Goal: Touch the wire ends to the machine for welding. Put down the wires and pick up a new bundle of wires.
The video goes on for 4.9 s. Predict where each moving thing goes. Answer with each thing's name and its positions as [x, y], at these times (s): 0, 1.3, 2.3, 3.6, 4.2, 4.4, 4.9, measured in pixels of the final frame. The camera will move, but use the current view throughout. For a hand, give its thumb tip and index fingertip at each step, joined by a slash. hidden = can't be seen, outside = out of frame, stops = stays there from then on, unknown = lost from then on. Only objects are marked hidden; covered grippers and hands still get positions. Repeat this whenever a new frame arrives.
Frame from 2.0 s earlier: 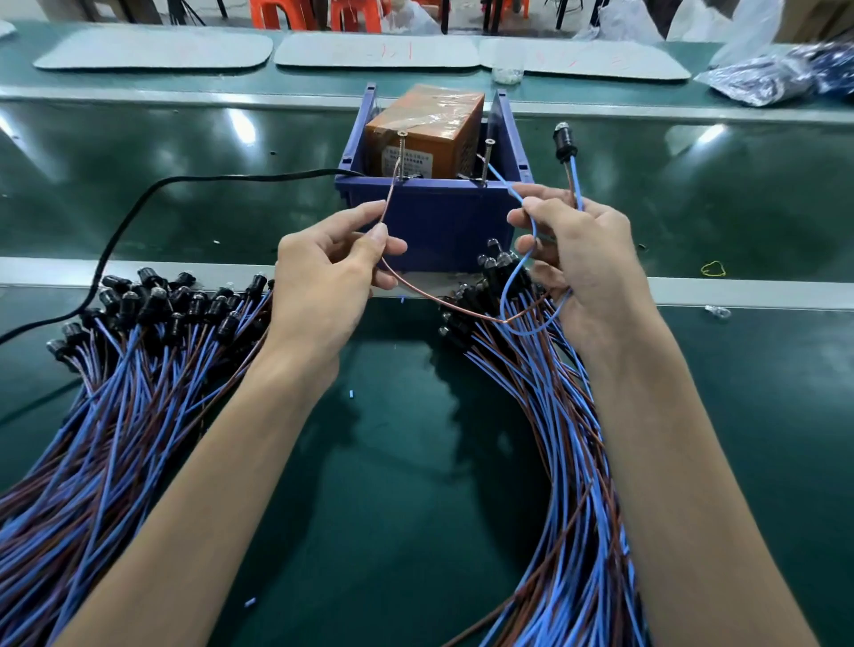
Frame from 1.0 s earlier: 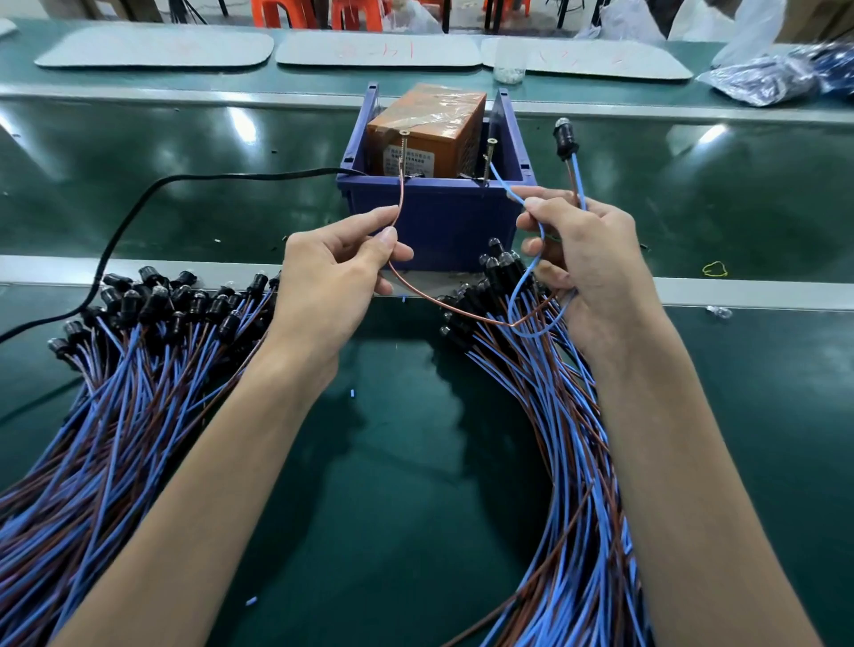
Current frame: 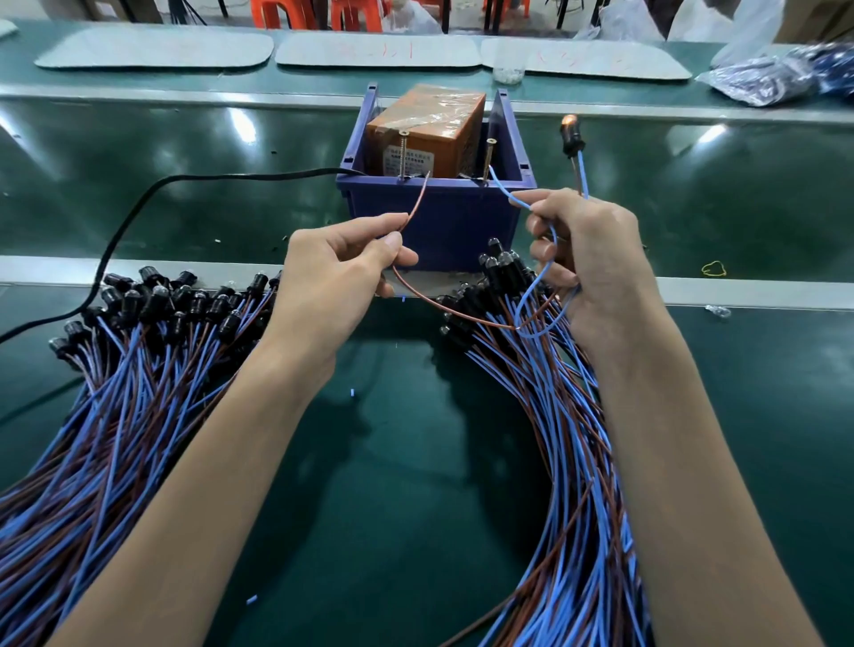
small bulb socket with blue and brown wires: [540, 315] [542, 360] [563, 265] [565, 392] hidden hidden hidden
small bulb socket with blue and brown wires: hidden hidden hidden [216, 392] [314, 356] [434, 216] [467, 256]
left hand: [391, 233]/[411, 210] [399, 278]/[393, 298] [576, 298]/[512, 283] [291, 342]/[248, 335] [418, 268]/[396, 274] [456, 212]/[442, 235] [391, 252]/[428, 238]
right hand: [532, 211]/[515, 201] [489, 230]/[470, 252] [572, 147]/[580, 147] [514, 351]/[545, 349] [389, 262]/[408, 296] [440, 177]/[440, 215] [565, 115]/[552, 174]

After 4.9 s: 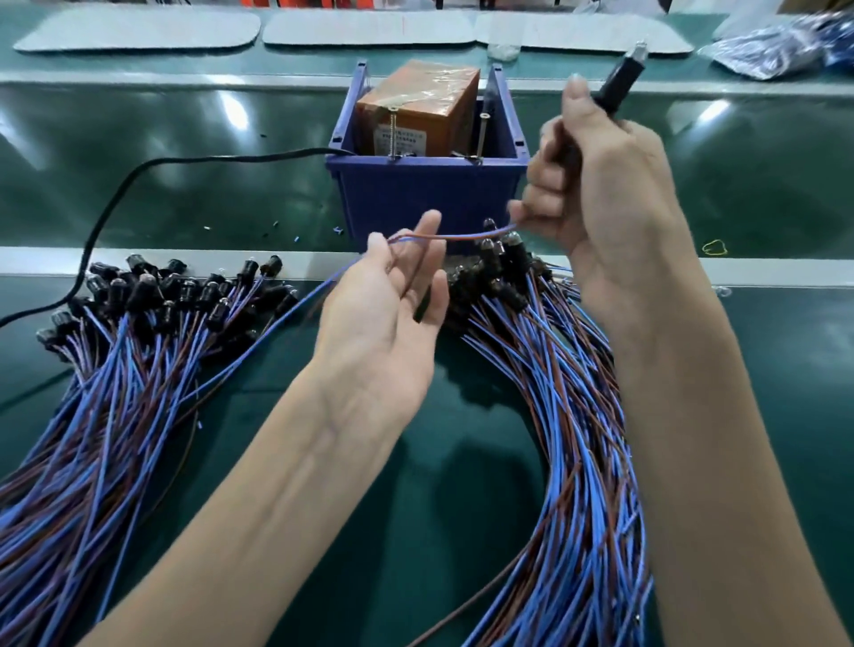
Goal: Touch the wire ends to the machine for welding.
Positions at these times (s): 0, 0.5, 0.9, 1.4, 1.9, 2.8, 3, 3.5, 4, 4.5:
small bulb socket with blue and brown wires: [460, 236] [519, 308] [517, 364] [510, 328] [522, 280] [530, 276] [530, 277] [532, 280] stops
left hand: [382, 234]/[420, 219] [426, 183]/[434, 185] [505, 258]/[496, 265] [430, 206]/[431, 218] [352, 209]/[342, 163] [337, 223]/[368, 183] [338, 225]/[376, 188] [341, 219]/[386, 186] [347, 215]/[390, 184] [353, 215]/[395, 175]
right hand: [560, 84]/[547, 146] [501, 168]/[495, 214] [453, 202]/[457, 224] [496, 178]/[477, 190] [540, 179]/[520, 167] [537, 195]/[513, 175] [531, 187]/[510, 180] [523, 186]/[510, 183] [519, 185]/[505, 186] [520, 185]/[517, 175]

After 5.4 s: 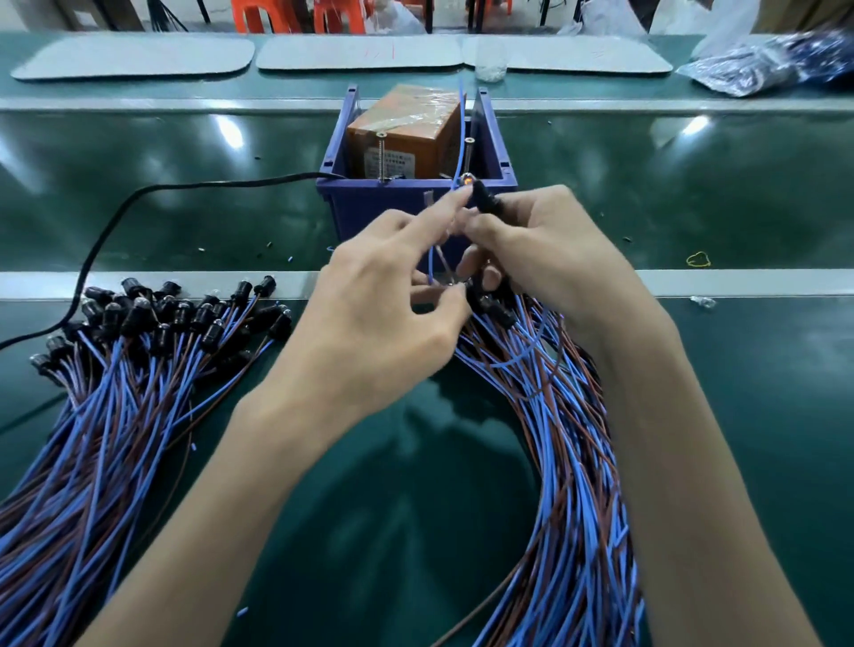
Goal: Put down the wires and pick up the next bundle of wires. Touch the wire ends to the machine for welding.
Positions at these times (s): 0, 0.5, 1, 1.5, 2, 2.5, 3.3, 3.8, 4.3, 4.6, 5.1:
small bulb socket with blue and brown wires: [514, 358] [530, 410] [513, 412] [544, 371] hidden hidden hidden hidden hidden hidden hidden
small bulb socket with blue and brown wires: hidden hidden hidden [214, 401] [290, 352] [367, 272] [485, 283] [500, 361] [505, 317] [512, 283] [513, 306]
left hand: [463, 282]/[473, 174] [473, 462]/[416, 513] [517, 463]/[468, 478] [258, 360]/[249, 361] [383, 258]/[375, 266] [473, 230]/[517, 277] [394, 210]/[407, 196] [484, 276]/[491, 270] [399, 230]/[386, 186] [363, 234]/[375, 190] [352, 265]/[372, 190]
right hand: [455, 216]/[453, 249] [499, 161]/[478, 231] [474, 279]/[493, 272] [464, 235]/[493, 225] [392, 213]/[410, 264] [486, 107]/[476, 159] [546, 107]/[519, 127] [422, 238]/[434, 244] [497, 194]/[484, 160] [557, 167]/[553, 135] [537, 201]/[515, 188]

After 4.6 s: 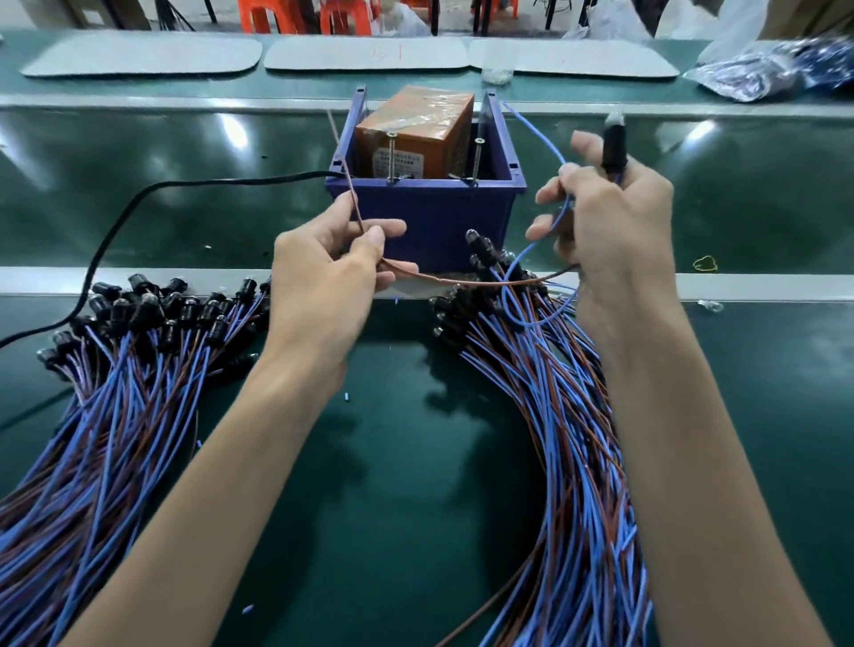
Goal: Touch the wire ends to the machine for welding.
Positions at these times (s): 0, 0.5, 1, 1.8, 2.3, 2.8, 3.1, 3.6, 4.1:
small bulb socket with blue and brown wires: [520, 283] [521, 306] [519, 316] [521, 319] [524, 327] [527, 335] [528, 334] stops
left hand: [373, 232]/[385, 189] [361, 263]/[382, 189] [366, 246]/[378, 196] [370, 251]/[390, 206] [382, 258]/[408, 209] [393, 266]/[426, 218] [394, 266]/[427, 216] [394, 264]/[427, 221] [360, 260]/[376, 206]
right hand: [568, 169]/[563, 137] [546, 202]/[524, 189] [534, 198]/[513, 182] [526, 190]/[505, 183] [521, 199]/[499, 188] [520, 205]/[493, 194] stops

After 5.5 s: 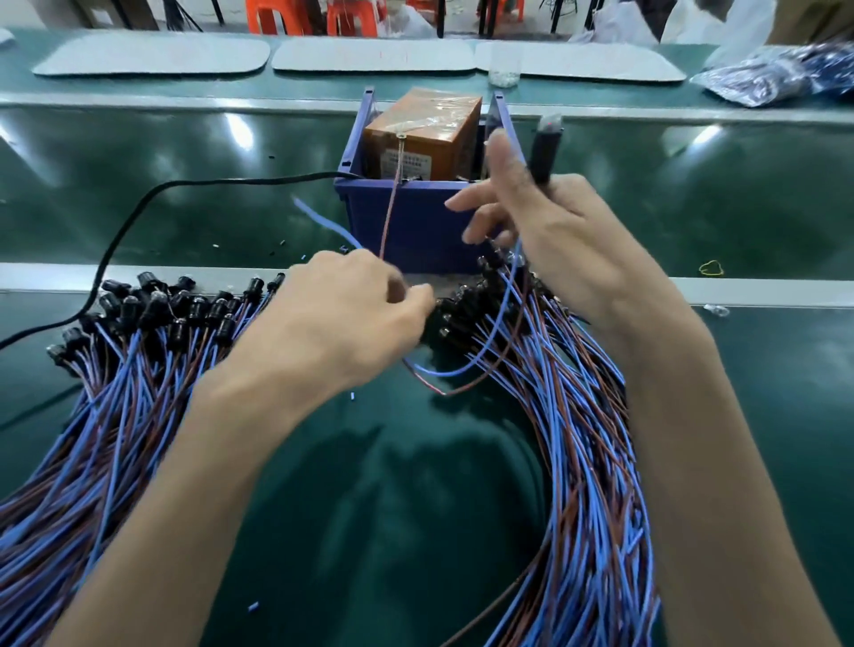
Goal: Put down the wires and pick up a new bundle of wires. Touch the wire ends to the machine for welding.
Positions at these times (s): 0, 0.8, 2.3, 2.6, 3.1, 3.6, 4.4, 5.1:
small bulb socket with blue and brown wires: [480, 354] [540, 417] [519, 431] stops
small bulb socket with blue and brown wires: hidden hidden [454, 230] [478, 259] [524, 389] [517, 356] [515, 338] [515, 340]
left hand: [427, 277]/[411, 305] [534, 533]/[484, 492] [407, 220]/[466, 244] [321, 197]/[347, 181] [487, 255]/[498, 266] [421, 213]/[438, 224] [365, 243]/[382, 207] [379, 244]/[402, 215]
right hand: [487, 137]/[447, 221] [480, 337]/[508, 353] [547, 94]/[511, 179] [626, 100]/[586, 123] [452, 222]/[465, 244] [507, 190]/[515, 192] [532, 220]/[511, 203] [521, 203]/[505, 212]

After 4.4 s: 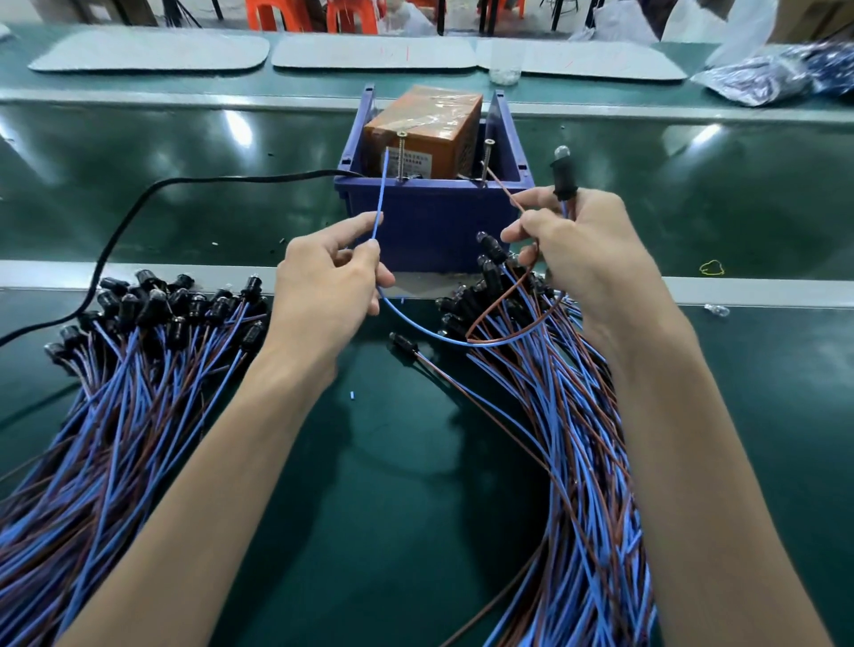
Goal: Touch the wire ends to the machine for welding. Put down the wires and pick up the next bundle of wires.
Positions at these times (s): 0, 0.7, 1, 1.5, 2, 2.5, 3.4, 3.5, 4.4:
small bulb socket with blue and brown wires: [514, 337] [514, 339] [515, 340] [518, 344] [520, 345] [504, 367] [541, 484] [539, 483] hidden
left hand: [364, 242]/[381, 206] [379, 243]/[401, 214] [383, 242]/[407, 214] [385, 248]/[408, 221] [387, 249]/[406, 220] [440, 221]/[411, 173] [536, 558]/[479, 558] [527, 541]/[475, 558] [311, 313]/[276, 307]
right hand: [531, 219]/[510, 203] [520, 202]/[504, 211] [518, 203]/[500, 208] [514, 202]/[500, 208] [508, 202]/[498, 206] [454, 198]/[437, 252] [470, 298]/[490, 307] [464, 307]/[487, 319] [456, 302]/[484, 330]

